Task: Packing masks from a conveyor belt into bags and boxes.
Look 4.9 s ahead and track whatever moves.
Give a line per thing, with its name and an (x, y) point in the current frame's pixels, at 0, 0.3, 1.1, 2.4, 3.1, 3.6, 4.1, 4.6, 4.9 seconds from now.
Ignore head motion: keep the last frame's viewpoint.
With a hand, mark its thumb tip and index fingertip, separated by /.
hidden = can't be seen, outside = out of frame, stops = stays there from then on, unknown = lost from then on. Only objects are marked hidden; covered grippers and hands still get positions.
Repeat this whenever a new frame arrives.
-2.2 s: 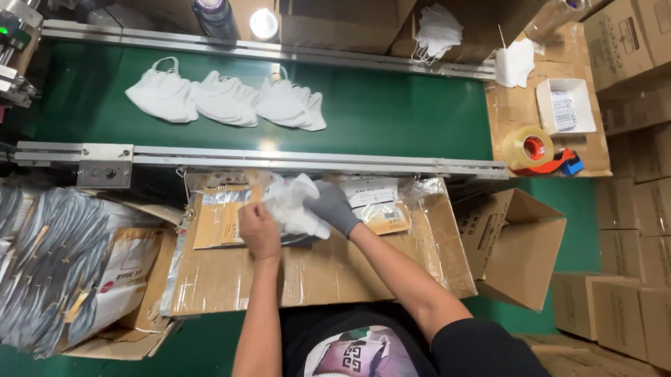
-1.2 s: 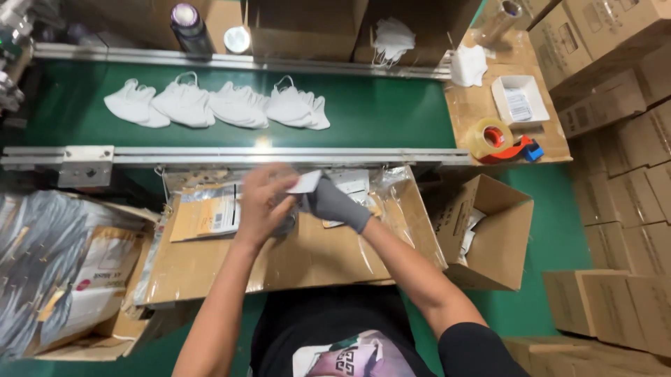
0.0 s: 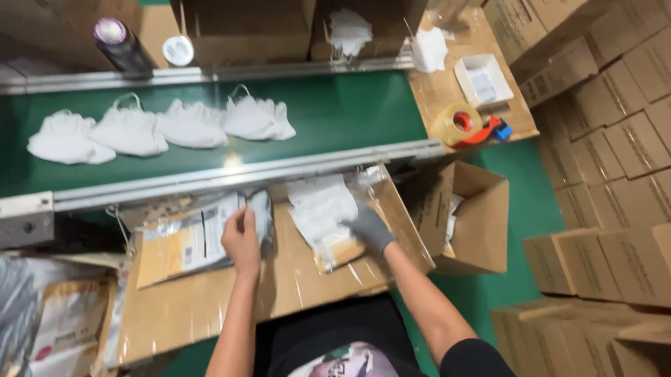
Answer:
stack of white masks: (258, 118) (258, 118) (240, 118) (174, 137) (252, 61) (231, 165) (237, 208) hidden hidden
white and orange mask bag: (187, 243) (187, 243) (187, 243) (187, 243) (187, 243) (189, 248) (197, 232) (224, 184) (259, 197)
left hand: (249, 211)/(244, 207) (207, 198)/(207, 194) (208, 137)/(191, 137) (194, 166)/(179, 154) (218, 225)/(217, 227) (234, 231)/(230, 230) (225, 220)/(225, 217) (234, 198)/(234, 183) (264, 219)/(269, 225)
right hand: (337, 217)/(338, 203) (332, 164)/(346, 157) (249, 133)/(260, 123) (204, 158)/(201, 126) (229, 163)/(225, 139) (253, 174)/(250, 164) (249, 205)/(252, 187) (253, 215)/(246, 174) (269, 205)/(266, 182)

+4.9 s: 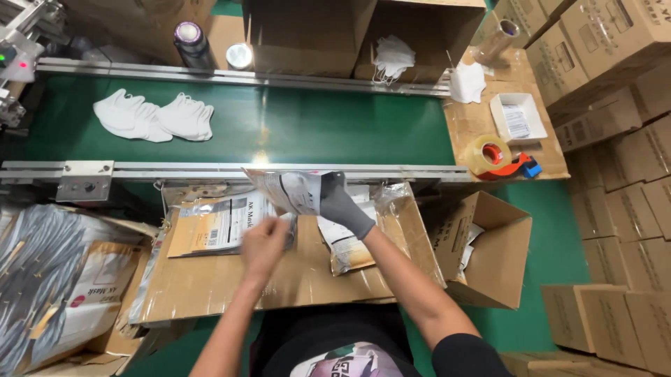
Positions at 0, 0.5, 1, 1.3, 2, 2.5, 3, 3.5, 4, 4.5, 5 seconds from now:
stack of white masks: (186, 118) (186, 118) (186, 118) (186, 118) (238, 121) (318, 118) (331, 118) (328, 103) (272, 110) (323, 152) (327, 151)
white and orange mask bag: (290, 192) (291, 220) (260, 213) (339, 192) (344, 208) stops
left hand: (291, 213)/(294, 220) (273, 190)/(273, 188) (234, 188)/(235, 192) (273, 190)/(272, 187) (261, 130)/(245, 122) (218, 127)/(192, 116) (294, 124)/(290, 119) (322, 138)/(314, 129) (282, 142)/(278, 144) (285, 168)/(255, 148) (285, 182)/(256, 153)
right hand: (297, 202)/(298, 180) (290, 202)/(304, 204) (314, 248)/(317, 246) (351, 192)/(353, 180) (315, 159)/(318, 161) (325, 121)/(325, 114) (337, 127)/(338, 120) (336, 123)/(339, 114) (286, 126)/(288, 118) (328, 157)/(330, 147) (332, 155)/(333, 146)

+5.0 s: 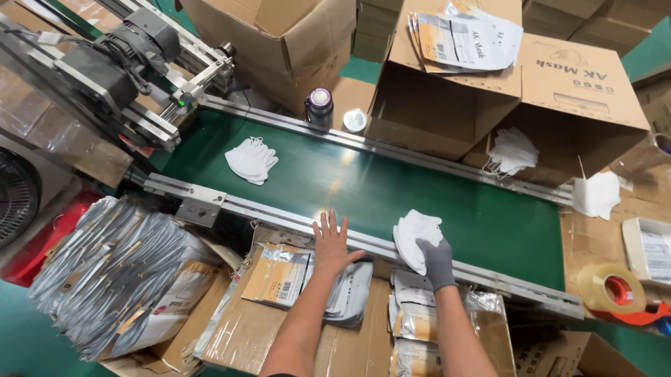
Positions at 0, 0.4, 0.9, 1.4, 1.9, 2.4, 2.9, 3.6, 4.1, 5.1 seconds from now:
stack of white masks: (416, 239) (418, 244) (356, 180) (335, 204) (356, 211) (364, 237) (348, 253) (346, 286) hidden hidden
white and orange mask bag: (283, 276) (283, 276) (283, 276) (283, 276) (283, 276) (288, 279) (286, 278) (302, 289) (375, 280) (405, 349)
left hand: (363, 253)/(343, 216) (358, 224)/(338, 212) (354, 202)/(344, 186) (338, 212)/(330, 202) (344, 233)/(340, 216) (332, 283)/(325, 278) (323, 285)/(322, 279) (339, 297)/(334, 285) (395, 302)/(388, 299) (386, 292)/(382, 289)
right hand: (419, 239)/(421, 229) (420, 247)/(425, 237) (371, 189)/(386, 175) (353, 219)/(352, 196) (360, 214)/(367, 193) (372, 240)/(375, 227) (354, 258)/(349, 250) (361, 286)/(355, 281) (395, 294)/(398, 289) (409, 327)/(418, 325)

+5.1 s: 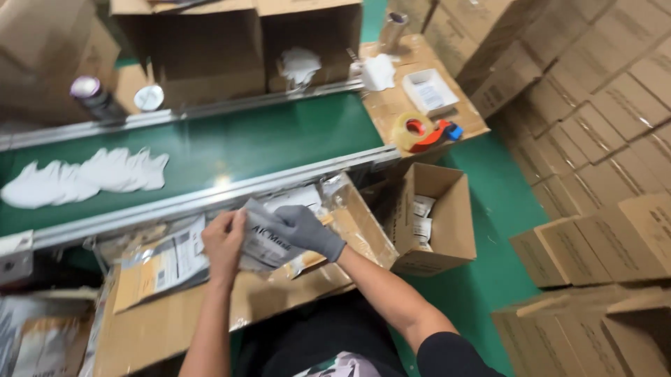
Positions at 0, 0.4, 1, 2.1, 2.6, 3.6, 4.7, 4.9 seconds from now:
stack of white masks: (126, 171) (126, 171) (126, 171) (209, 121) (170, 126) (228, 152) (250, 169) (250, 170)
white and orange mask bag: (267, 239) (265, 246) (307, 234) (293, 232) stops
left hand: (238, 212)/(236, 214) (243, 204)/(239, 211) (233, 222)/(234, 222) (238, 167)/(231, 164) (211, 166)/(209, 168) (227, 214)/(188, 191) (216, 221)/(188, 193) (215, 222)/(190, 194)
right hand: (269, 225)/(279, 221) (267, 234)/(271, 237) (313, 228)/(320, 212) (242, 147)/(242, 145) (204, 151)/(205, 145) (271, 172)/(269, 166) stops

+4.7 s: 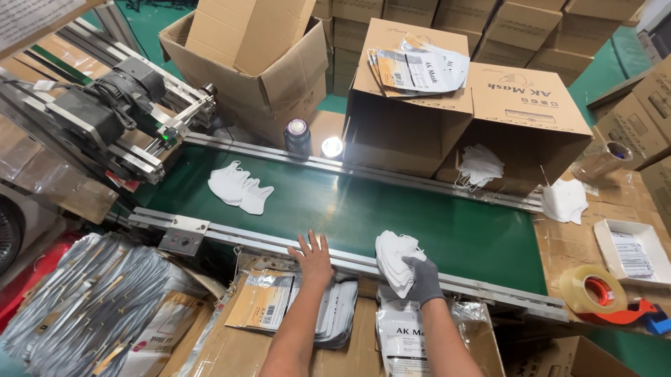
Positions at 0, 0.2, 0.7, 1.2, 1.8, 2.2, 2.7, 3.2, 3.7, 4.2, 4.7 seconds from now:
stack of white masks: (397, 261) (397, 262) (392, 254) (357, 198) (311, 214) (322, 222) (344, 246) (321, 269) (320, 263) hidden hidden
white and orange mask bag: (267, 302) (267, 302) (267, 302) (267, 302) (267, 302) (267, 302) (271, 304) (276, 303) (293, 278) (321, 254) (338, 300)
left hand: (331, 272)/(321, 235) (330, 272)/(322, 237) (356, 252)/(330, 225) (326, 221)/(319, 210) (316, 231)/(307, 219) (327, 251)/(320, 220) (306, 310)/(299, 308) (308, 308)/(309, 299) (321, 275)/(321, 273) (323, 278)/(335, 266) (339, 288)/(343, 276)
right hand: (406, 257)/(403, 250) (406, 259)/(405, 252) (406, 262)/(404, 254) (358, 208)/(359, 204) (329, 232)/(333, 213) (330, 246)/(331, 217) (350, 246)/(355, 237) (338, 277)/(335, 271) (330, 282)/(346, 263) (339, 288)/(337, 272) (351, 295)/(347, 283)

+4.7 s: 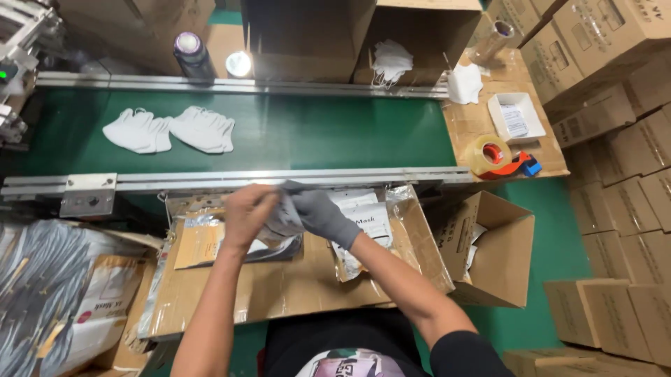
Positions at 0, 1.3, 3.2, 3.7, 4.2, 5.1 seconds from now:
stack of white masks: (201, 130) (201, 130) (201, 130) (201, 130) (201, 130) (335, 107)
white and orange mask bag: (279, 213) (346, 209) (461, 235) (467, 229) (467, 229) hidden
left hand: (277, 202)/(278, 190) (362, 251)/(350, 210) unknown
right hand: (292, 208)/(285, 198) (354, 214)/(367, 203) (443, 256)/(451, 238) (452, 249)/(452, 233) (440, 211)/(456, 198) (340, 136)/(342, 129)

